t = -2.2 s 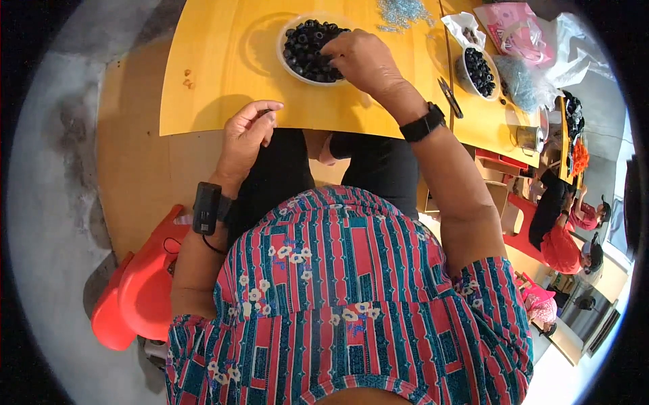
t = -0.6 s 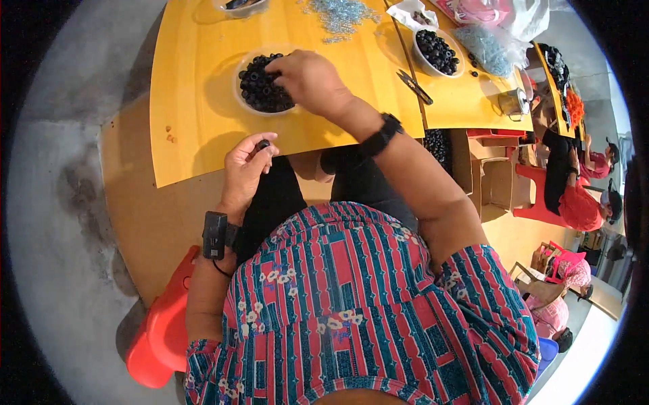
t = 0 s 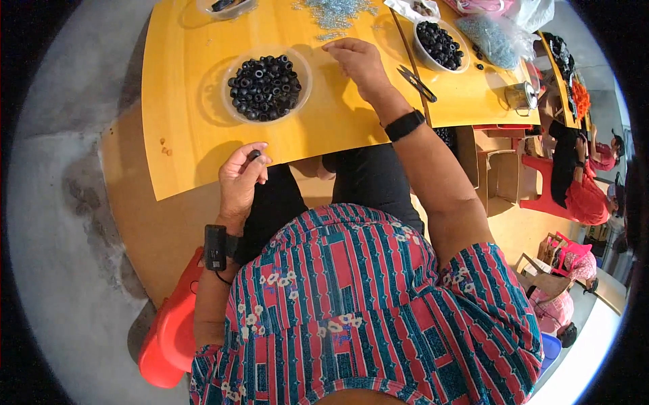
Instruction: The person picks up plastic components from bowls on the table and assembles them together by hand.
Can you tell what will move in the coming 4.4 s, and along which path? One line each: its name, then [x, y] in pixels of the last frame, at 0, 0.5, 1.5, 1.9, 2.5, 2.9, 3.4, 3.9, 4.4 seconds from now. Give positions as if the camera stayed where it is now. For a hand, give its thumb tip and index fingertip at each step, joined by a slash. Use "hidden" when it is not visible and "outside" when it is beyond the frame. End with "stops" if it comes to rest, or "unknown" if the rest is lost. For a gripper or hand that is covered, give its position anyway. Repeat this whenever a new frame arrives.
black plastic barrel cap: [253, 155] [250, 164] hidden hidden hidden hidden hidden [294, 161] [284, 156]
small metal spring: hidden hidden hidden [318, 109] [308, 111] [320, 122] [308, 138] [310, 145] [313, 144]
left hand: [263, 158]/[265, 146] [259, 167]/[262, 154] [289, 134]/[295, 131] [309, 107]/[312, 113] [306, 112]/[307, 114] [303, 137]/[316, 131] [292, 159]/[304, 142] [299, 171]/[304, 156] [284, 164]/[296, 147]
right hand: [331, 48]/[327, 50] [305, 57]/[312, 52] [328, 104]/[330, 104] [323, 108]/[328, 104] [316, 114]/[315, 109] [326, 123]/[324, 120] [318, 142]/[316, 142] [319, 146]/[316, 147] [321, 147]/[318, 147]

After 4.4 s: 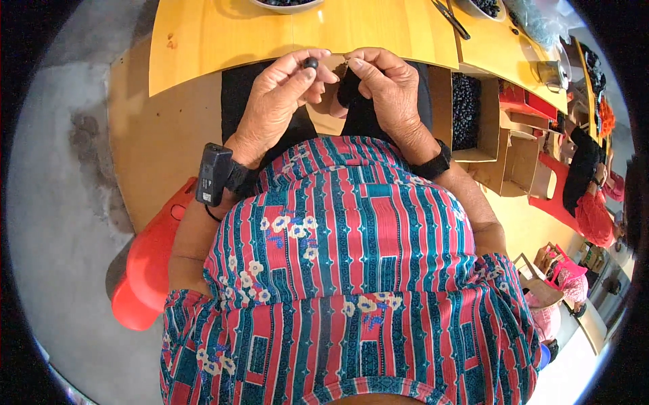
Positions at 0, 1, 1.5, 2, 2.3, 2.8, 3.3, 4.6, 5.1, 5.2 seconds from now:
black plastic barrel cap: [310, 64] [306, 63] [319, 62] [326, 70] [324, 71] [329, 68] [331, 74] stops
small black plastic plunger: hidden hidden hidden hidden hidden hidden hidden [370, 67] [358, 70] [356, 70]
small metal spring: [345, 59] [345, 60] [330, 73] [330, 70] [330, 69] [331, 68] hidden [330, 78] stops
left hand: [309, 71]/[325, 58] [292, 58]/[316, 54] [305, 61]/[326, 57] [317, 71]/[337, 68] [312, 69]/[323, 63] [315, 71]/[327, 58] [320, 75]/[329, 64] [317, 78]/[324, 69] stops
right hand: [355, 62]/[349, 63] [356, 65]/[351, 65] [330, 79]/[331, 71] [339, 73]/[336, 68] [351, 64]/[345, 61] [343, 71]/[339, 67] [342, 76]/[343, 75] [380, 59]/[353, 60] [371, 65]/[345, 62] [366, 67]/[343, 63]

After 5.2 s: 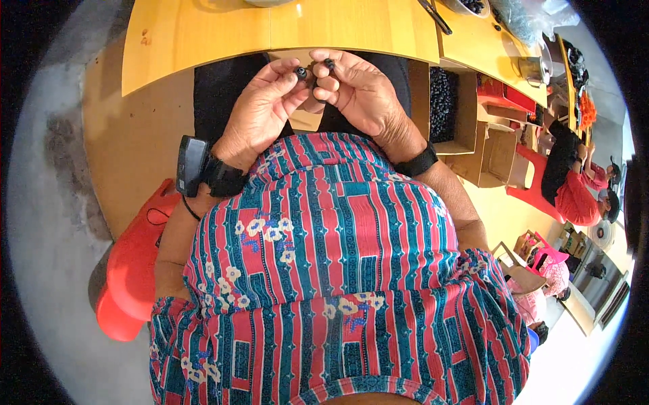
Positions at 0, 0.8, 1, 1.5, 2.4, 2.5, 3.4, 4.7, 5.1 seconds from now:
small black plastic plunger: [329, 64] [322, 63] [322, 64] [325, 65] [318, 70] [317, 70] [316, 71] [312, 76] [311, 76]
right hand: [340, 60]/[316, 57] [328, 65]/[315, 55] [325, 69]/[316, 58] [332, 66]/[324, 57] [327, 72]/[320, 63] [326, 71]/[319, 64] [325, 70]/[317, 64] [319, 76]/[312, 69] [319, 76]/[311, 70]

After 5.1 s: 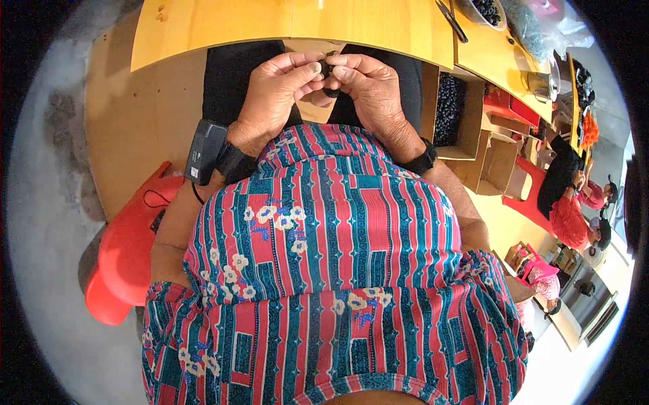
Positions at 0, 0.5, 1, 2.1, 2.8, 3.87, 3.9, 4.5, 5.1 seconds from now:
left hand: [311, 67]/[318, 59] [309, 61]/[317, 52] [313, 64]/[320, 50] [310, 64]/[319, 56] [310, 73]/[322, 62] [329, 71]/[331, 57] [328, 70]/[330, 56] [309, 57]/[325, 53] [312, 57]/[322, 45]
right hand: [338, 68]/[330, 61] [335, 67]/[325, 58] [332, 75]/[312, 60] [322, 77]/[310, 70] [321, 85]/[308, 71] [322, 72]/[312, 66] [321, 72]/[312, 66] [329, 69]/[315, 61] [331, 65]/[330, 58]

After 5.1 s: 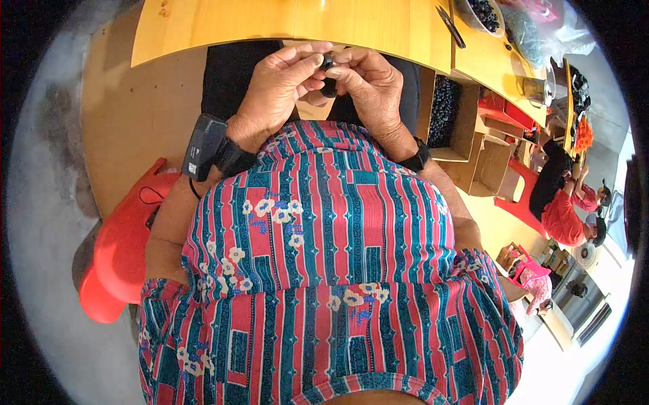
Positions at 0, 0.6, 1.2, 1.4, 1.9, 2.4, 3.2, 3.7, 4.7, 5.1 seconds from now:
black plastic barrel cap: [326, 63] [328, 58] [329, 59] [326, 57] [323, 61] [322, 65] [324, 61] [354, 43] [480, 4] hidden
left hand: [315, 58]/[325, 47] [319, 62]/[324, 53] [320, 61]/[321, 54] [317, 60]/[320, 51] [313, 61]/[318, 43] [329, 72]/[333, 48] [330, 64]/[335, 53] [291, 43]/[312, 42] [273, 46]/[285, 38] [271, 52]/[283, 46]
right hand: [334, 67]/[333, 60] [341, 61]/[334, 54] [345, 54]/[332, 52] [344, 56]/[328, 53] [329, 65]/[316, 54] [324, 74]/[318, 58] [326, 69]/[319, 60] [378, 40]/[345, 37] [490, 8]/[479, 5] [450, 8]/[447, 3]

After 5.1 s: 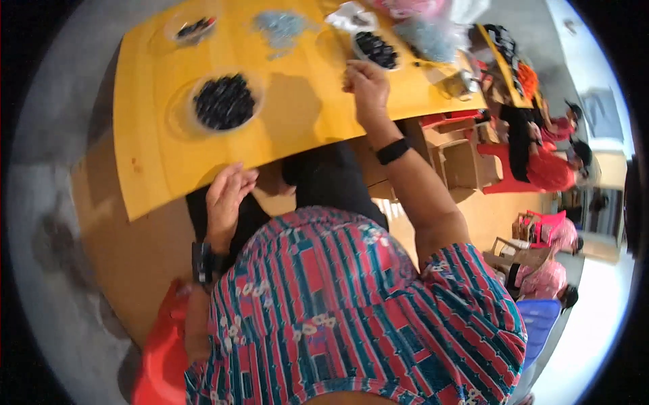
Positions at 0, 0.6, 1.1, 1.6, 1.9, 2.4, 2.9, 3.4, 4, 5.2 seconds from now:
black plastic barrel cap: hidden hidden hidden [247, 127] [250, 162] [252, 179] [262, 184] [262, 186] [259, 185] [256, 211]
clear bowl of black plastic parts: [224, 101] [224, 101] [224, 101] [224, 101] [224, 101] [224, 101] [224, 101] [224, 101] [224, 101] [192, 149]
left hand: [234, 176]/[242, 165] [241, 175]/[248, 163] [245, 175]/[250, 161] [236, 173]/[244, 160] [248, 167]/[253, 162] [249, 179]/[254, 174] [260, 188]/[263, 183] [257, 189]/[260, 182] [257, 188]/[259, 181] [255, 213]/[255, 209]
right hand: [349, 69]/[346, 64] [238, 104]/[233, 102] [237, 104]/[236, 97] [252, 136]/[242, 122] [257, 168]/[253, 155] [259, 179]/[252, 172] [249, 103]/[246, 101] [247, 112]/[246, 110] [266, 87]/[261, 87] [226, 149]/[232, 126]

